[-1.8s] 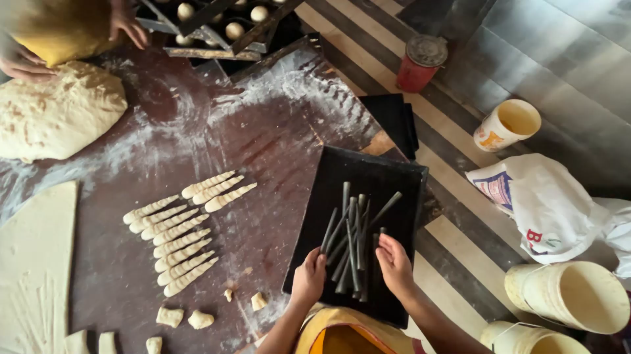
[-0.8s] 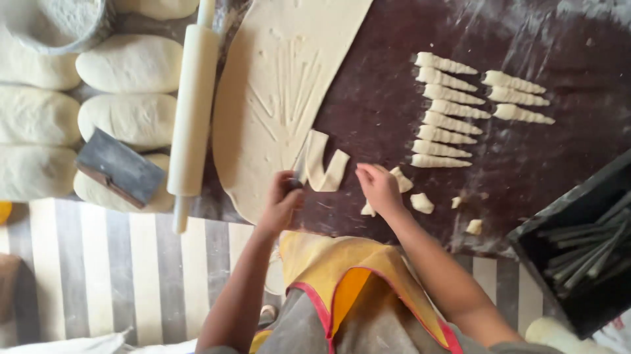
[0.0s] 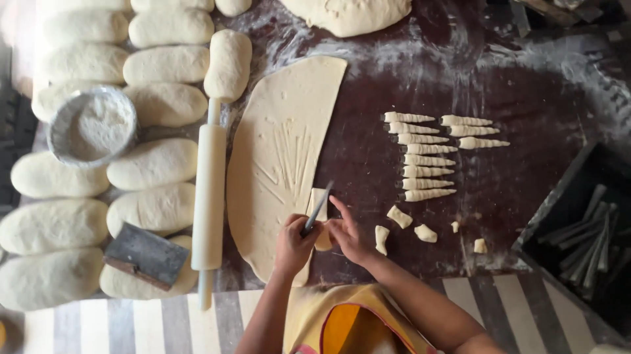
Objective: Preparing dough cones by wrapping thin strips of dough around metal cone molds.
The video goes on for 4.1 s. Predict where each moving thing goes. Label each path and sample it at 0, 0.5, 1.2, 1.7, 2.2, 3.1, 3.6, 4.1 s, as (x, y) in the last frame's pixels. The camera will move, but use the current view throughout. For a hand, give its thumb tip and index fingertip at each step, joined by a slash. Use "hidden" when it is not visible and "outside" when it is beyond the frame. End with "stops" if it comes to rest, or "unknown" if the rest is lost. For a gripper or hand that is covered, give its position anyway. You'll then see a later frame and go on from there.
metal cone mold: (317, 209) (318, 199) (318, 226) (324, 231) (323, 240) (339, 230) (336, 223) (343, 236)
dough strip: (324, 236) (333, 216) (340, 220) (344, 215) (347, 217) (358, 220) (354, 210) (362, 228)
left hand: (319, 227)/(315, 225) (305, 218)/(306, 216) (305, 233)/(306, 225) (306, 247)/(312, 246) (306, 245)/(322, 250) (320, 245)/(323, 235) (309, 233)/(311, 233) (312, 250)/(312, 242)
right hand: (329, 225)/(330, 200) (337, 212)/(333, 211) (345, 217)/(334, 212) (349, 215)/(342, 204) (347, 219)/(340, 214) (345, 229)/(340, 213) (343, 228)/(337, 217) (337, 256)/(335, 236)

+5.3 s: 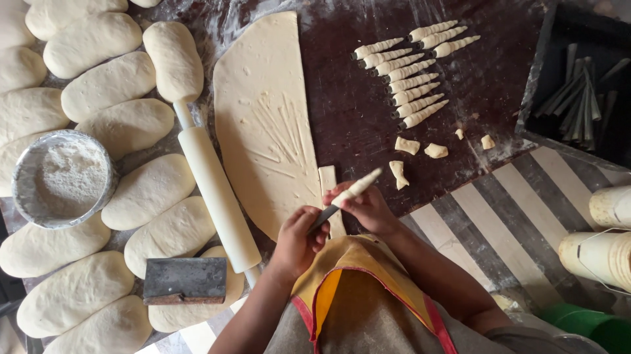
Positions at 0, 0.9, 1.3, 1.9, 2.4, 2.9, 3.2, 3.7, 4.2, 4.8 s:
metal cone mold: (343, 199) (350, 186) (355, 184) (357, 183) (356, 179) (358, 180) (361, 181) (334, 171) (369, 157) (446, 112)
dough strip: (357, 188) (353, 183) (357, 182) (359, 181) (357, 177) (359, 178) (362, 180) (335, 170) (369, 157) (446, 112)
left hand: (313, 212)/(317, 213) (314, 203)/(316, 199) (315, 206)/(315, 203) (323, 206)/(319, 201) (318, 205)/(313, 202) (318, 203)/(317, 203) (328, 205)/(315, 194) (315, 184)/(308, 177) (355, 177)/(341, 162) (417, 131)/(414, 122)
right hand: (343, 199)/(335, 188) (332, 206)/(325, 189) (333, 205)/(324, 189) (332, 206)/(326, 187) (332, 204)/(325, 191) (334, 206)/(328, 198) (335, 204)/(329, 195) (323, 222)/(317, 216) (347, 190)/(340, 185) (441, 162)/(448, 147)

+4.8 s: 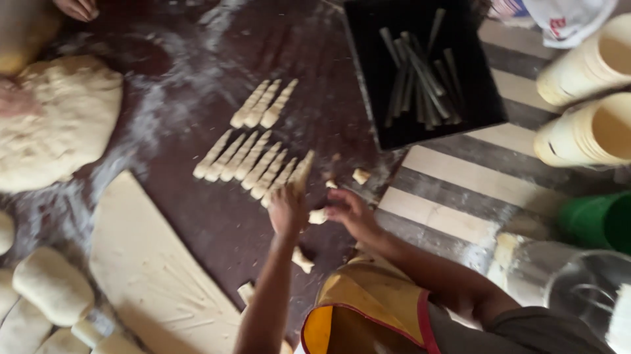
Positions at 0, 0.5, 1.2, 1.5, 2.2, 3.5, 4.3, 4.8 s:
metal cone mold: (301, 175) (301, 106) (278, 142) stops
dough strip: (301, 175) (301, 106) (278, 142) stops
metal cone mold: hidden (392, 90) (365, 95) (241, 279) outside (226, 342) (232, 319) outside
dough strip: outside outside outside outside outside (261, 350) (254, 336) (271, 326)
short dough strip: (246, 293) (246, 293) (246, 293) (246, 293) (240, 338) (202, 335) stops
left hand: (300, 192)/(292, 185) (300, 129)/(283, 111) (302, 258)/(299, 255) (265, 292)/(266, 283) outside (253, 349)/(259, 346) (251, 333)/(246, 334) outside/(248, 353)
right hand: (332, 214)/(332, 191) (383, 118)/(384, 107) (362, 126)/(373, 97) (287, 293)/(265, 269) (244, 320)/(244, 309) (278, 312)/(282, 328) (274, 324)/(273, 328) (277, 306)/(280, 321)

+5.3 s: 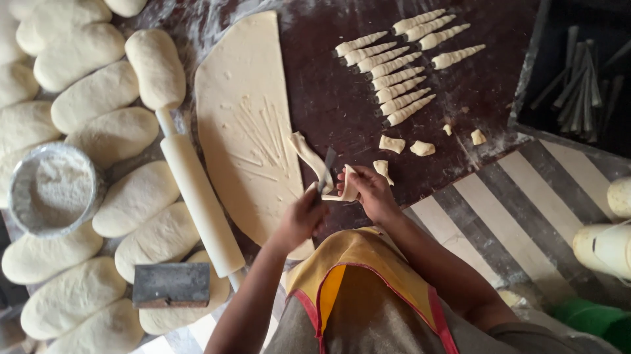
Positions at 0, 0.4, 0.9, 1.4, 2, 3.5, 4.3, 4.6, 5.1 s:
metal cone mold: (324, 177) (332, 190) (323, 197) (325, 209) (330, 198) (342, 182) (339, 178) stops
dough strip: (344, 189) (345, 191) (338, 188) (333, 187) (336, 183) (354, 174) (346, 174) (347, 172) (349, 169)
left hand: (322, 206)/(325, 189) (322, 205)/(323, 191) (317, 212)/(323, 206) (317, 215)/(327, 208) (318, 215)/(327, 211) (306, 203)/(314, 199) (303, 192)/(306, 188) stops
right hand: (354, 174)/(345, 169) (352, 177)/(343, 173) (350, 175)/(340, 170) (346, 178)/(337, 178) (345, 178)/(333, 178) (343, 185)/(335, 175) (329, 188)/(321, 176) stops

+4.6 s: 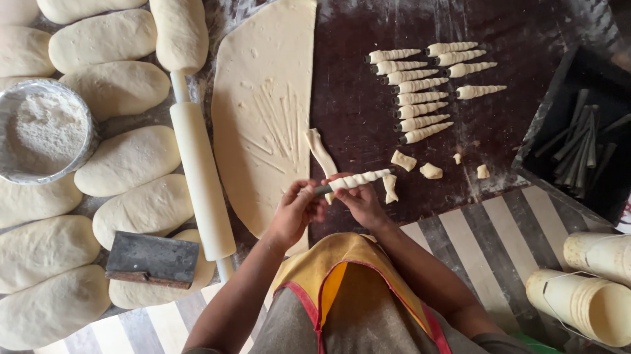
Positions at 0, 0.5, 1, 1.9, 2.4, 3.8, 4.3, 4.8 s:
metal cone mold: (349, 183) (351, 181) (351, 185) (353, 181) (355, 178) (340, 179) (355, 168) (452, 156)
dough strip: (357, 180) (359, 177) (357, 184) (356, 181) (357, 177) (340, 179) (355, 168) (452, 156)
left hand: (310, 190)/(314, 190) (312, 190)/(315, 190) (312, 188)/(313, 187) (317, 193)/(315, 192) (317, 191)/(316, 192) (325, 194)/(318, 180) (345, 179)/(336, 167) (426, 167)/(432, 151)
right hand: (336, 191)/(329, 180) (337, 192)/(330, 179) (331, 194)/(325, 181) (330, 199)/(322, 184) (329, 198)/(323, 182) (317, 209)/(315, 208) (337, 190)/(330, 185) (429, 183)/(440, 169)

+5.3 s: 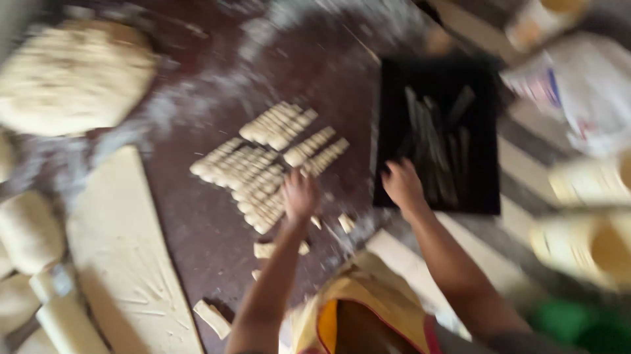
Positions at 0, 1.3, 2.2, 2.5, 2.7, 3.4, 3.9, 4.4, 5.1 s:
metal cone mold: (323, 158) (312, 171) stops
dough strip: (323, 158) (312, 171) stops
metal cone mold: hidden outside (151, 348) (134, 334) outside outside outside (180, 352) outside
short dough strip: (213, 319) (213, 319) outside (177, 338) (177, 338) (182, 348) (187, 338) stops
left hand: (313, 183)/(309, 166) outside outside outside outside outside outside outside outside
right hand: (384, 173)/(388, 161) (236, 323)/(234, 319) (174, 347)/(172, 336) (167, 339)/(165, 337) (166, 338)/(162, 332) (167, 338)/(161, 326) (176, 333)/(172, 329) (184, 334)/(177, 329) (177, 343)/(173, 337)

